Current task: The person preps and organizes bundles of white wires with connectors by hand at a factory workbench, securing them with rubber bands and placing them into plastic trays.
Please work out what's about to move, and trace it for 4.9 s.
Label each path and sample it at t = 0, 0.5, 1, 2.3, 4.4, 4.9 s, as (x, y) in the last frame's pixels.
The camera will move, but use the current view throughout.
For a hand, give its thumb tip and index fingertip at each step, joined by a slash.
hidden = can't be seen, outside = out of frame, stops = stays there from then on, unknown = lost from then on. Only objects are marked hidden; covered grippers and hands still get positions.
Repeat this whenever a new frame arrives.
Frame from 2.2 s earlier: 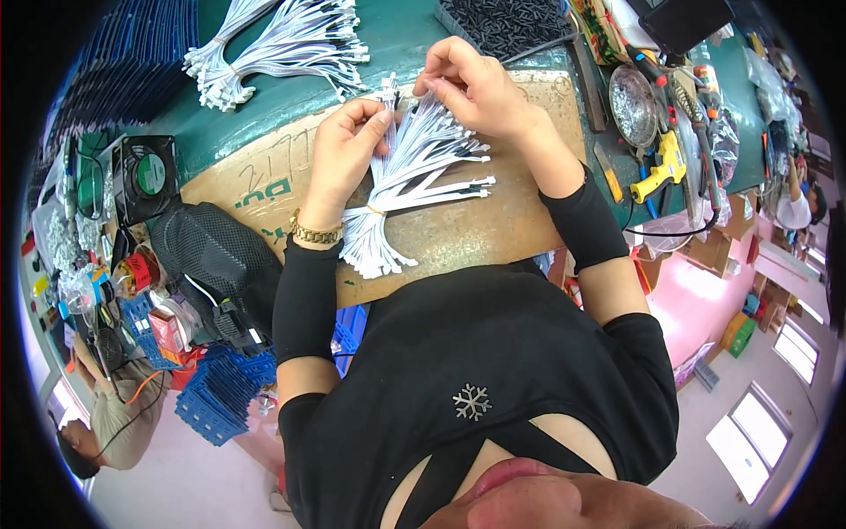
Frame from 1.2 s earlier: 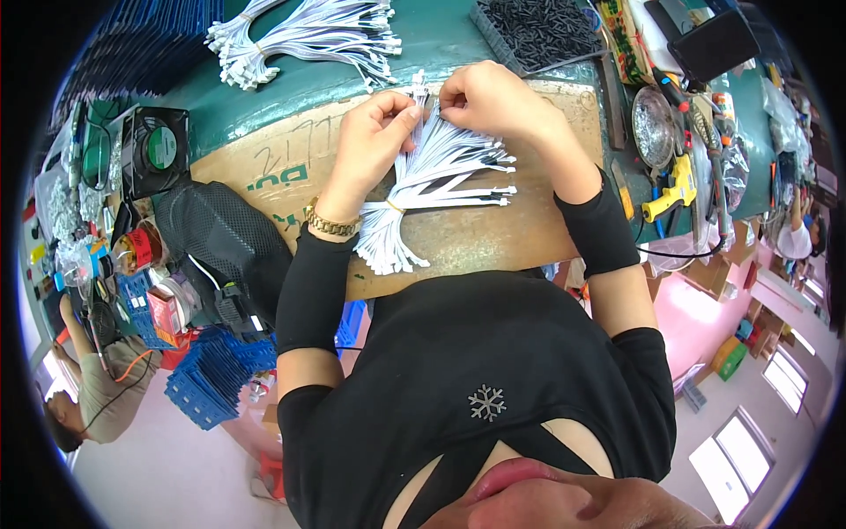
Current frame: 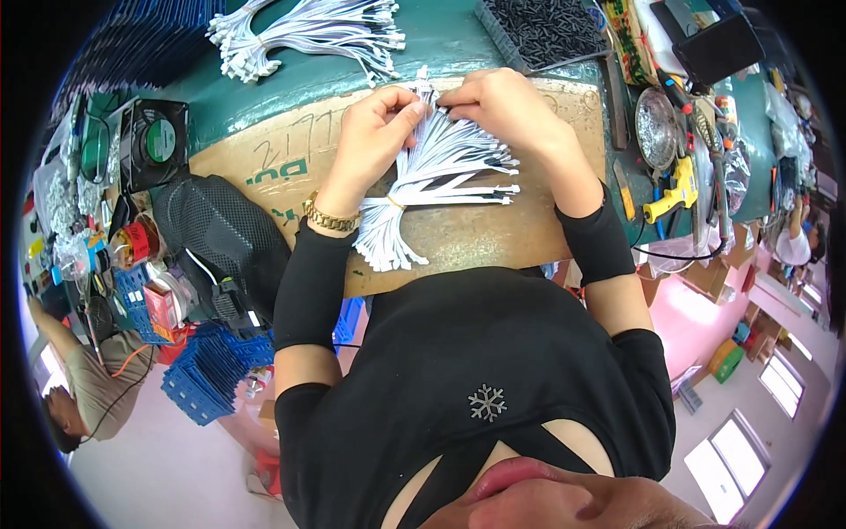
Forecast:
right hand: (454, 113)/(449, 103) (463, 118)/(460, 107) (460, 109)/(454, 100) (441, 83)/(438, 77) (446, 77)/(446, 40) (447, 84)/(449, 43)

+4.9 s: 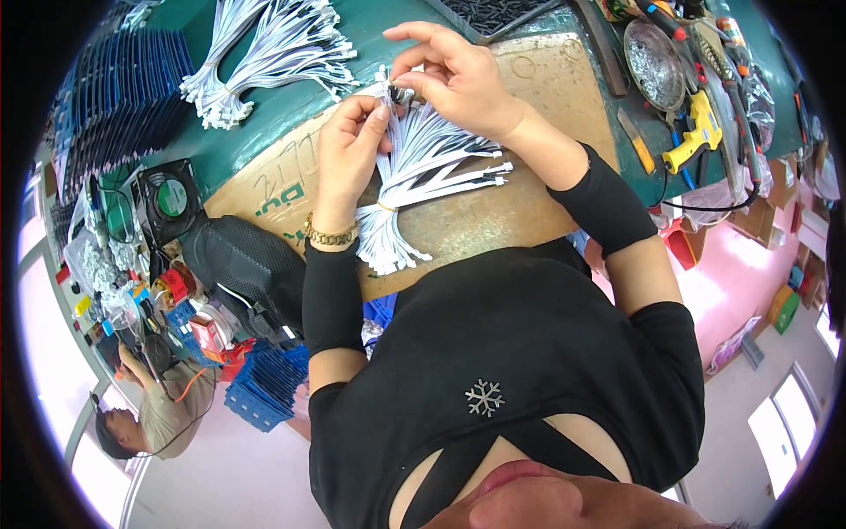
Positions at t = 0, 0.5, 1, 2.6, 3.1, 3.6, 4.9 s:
left hand: (384, 108)/(389, 111) (385, 108)/(391, 111) (389, 107)/(394, 110) (394, 113)/(394, 116) (394, 113)/(394, 115) (394, 116)/(393, 116) (394, 134)/(396, 126)
right hand: (404, 78)/(388, 38) (402, 83)/(391, 35) (406, 87)/(379, 65) outside (502, 85)/(510, 81) (497, 96)/(493, 83) (407, 94)/(403, 89)

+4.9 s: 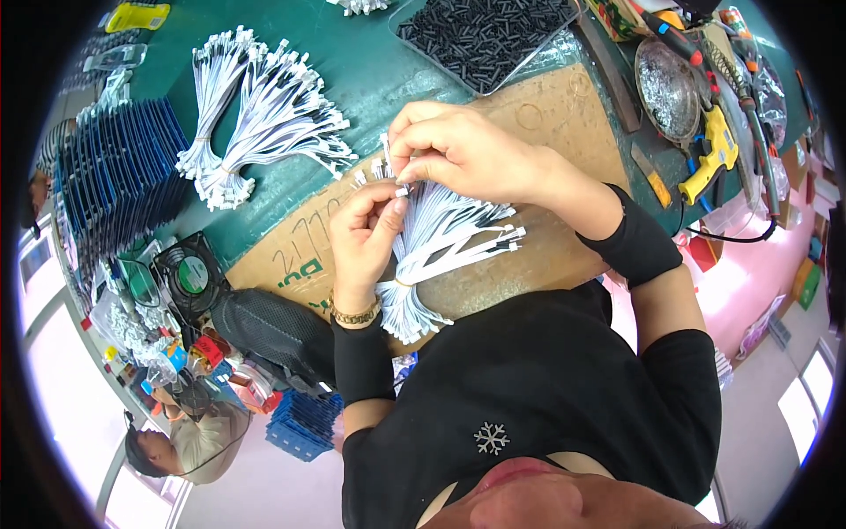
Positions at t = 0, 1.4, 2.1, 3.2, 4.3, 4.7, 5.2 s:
left hand: (402, 204)/(402, 195) (404, 194)/(407, 180) (413, 196)/(414, 181) (387, 196)/(302, 161) (409, 194)/(404, 186) (399, 195)/(396, 190) (390, 191)/(394, 191)
right hand: (407, 174)/(403, 167) (422, 196)/(418, 189) (418, 193)/(415, 184) (424, 170)/(428, 156) (424, 168)/(429, 150) (458, 44)/(457, 34) (460, 39)/(458, 25)

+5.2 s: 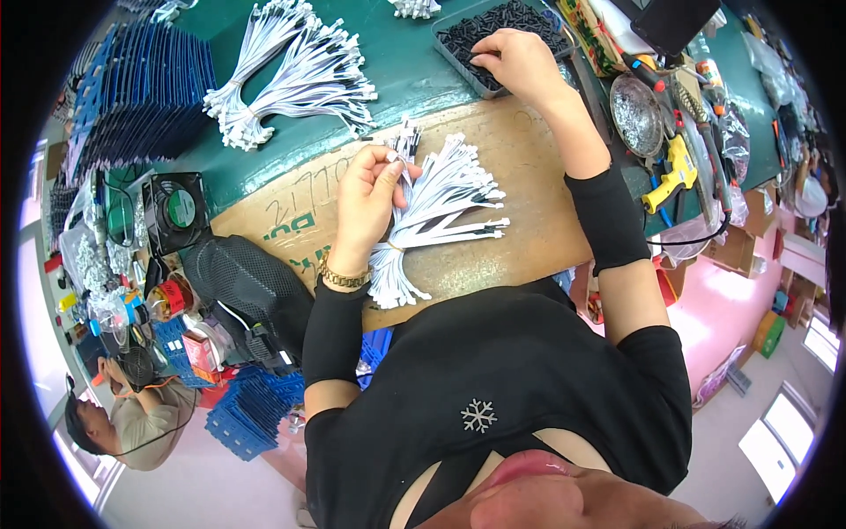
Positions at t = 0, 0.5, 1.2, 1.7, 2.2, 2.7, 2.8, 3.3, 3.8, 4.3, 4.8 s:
small black sleeve: hidden hidden (500, 41) (488, 49) (423, 128) (409, 166) (409, 166) (411, 163) (416, 144) (416, 156) (414, 158)
left hand: (396, 163)/(400, 163) (409, 171)/(411, 169) (409, 178)/(412, 172) (410, 175)/(409, 167) stops
right hand: (478, 57)/(478, 46) (474, 60)/(475, 50) (482, 42)/(486, 33) (493, 51)/(490, 40) (440, 129)/(426, 120) (419, 165)/(409, 159) (419, 167)/(409, 162) (420, 167)/(415, 160) (429, 143)/(420, 127) (428, 155)/(412, 111) (426, 155)/(407, 111)

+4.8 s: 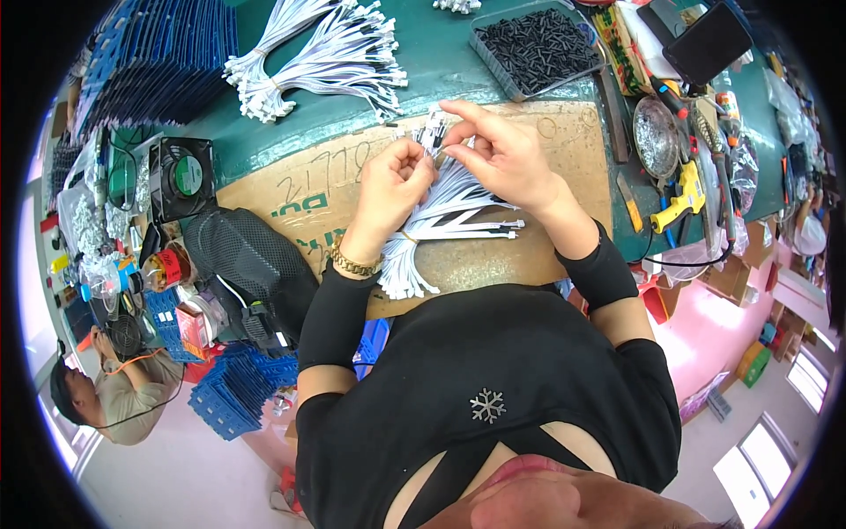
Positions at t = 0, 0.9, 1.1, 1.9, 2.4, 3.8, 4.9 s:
small black sleeve: hidden hidden hidden (442, 131) (445, 135) (440, 160) hidden
left hand: (432, 159)/(430, 165) (428, 158)/(428, 163) (427, 160)/(428, 164) (429, 160)/(430, 165) (432, 161)/(433, 165) (437, 170)/(424, 136) (430, 160)/(421, 164)
right hand: (453, 149)/(443, 102) (522, 66)/(525, 59) (529, 61)/(523, 46) (454, 128)/(441, 108) (455, 136)/(446, 117) (448, 159)/(444, 154) (457, 139)/(453, 130)

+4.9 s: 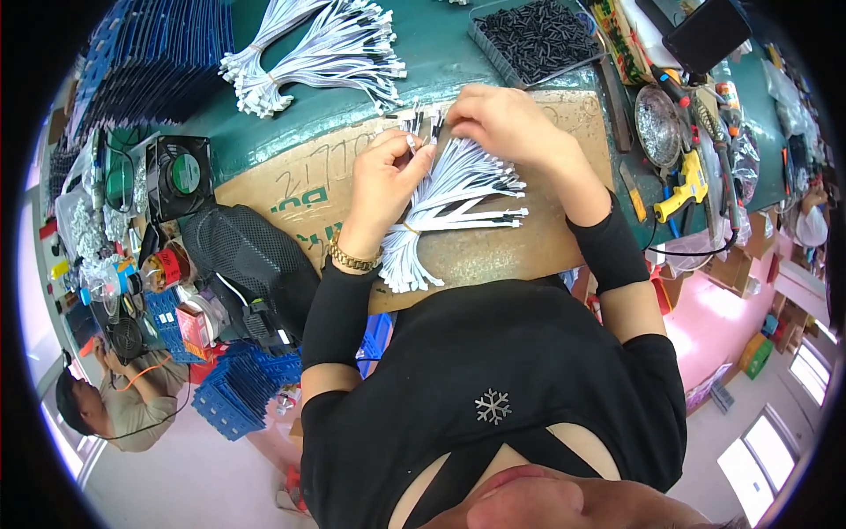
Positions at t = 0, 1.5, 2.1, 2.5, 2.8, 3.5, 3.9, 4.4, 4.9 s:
small black sleeve: hidden hidden (518, 38) (458, 120) (451, 148) (452, 151) (450, 153) (450, 156) (457, 148)
left hand: (430, 151)/(422, 155) (434, 166)/(435, 161) (427, 176)/(429, 170) stops
right hand: (457, 129)/(453, 120) (523, 43)/(528, 28) (522, 38)/(525, 31) (468, 118)/(465, 111) (458, 154)/(454, 148) (460, 156)/(452, 148) (462, 156)/(452, 149) (460, 157)/(450, 150) (468, 146)/(458, 138)

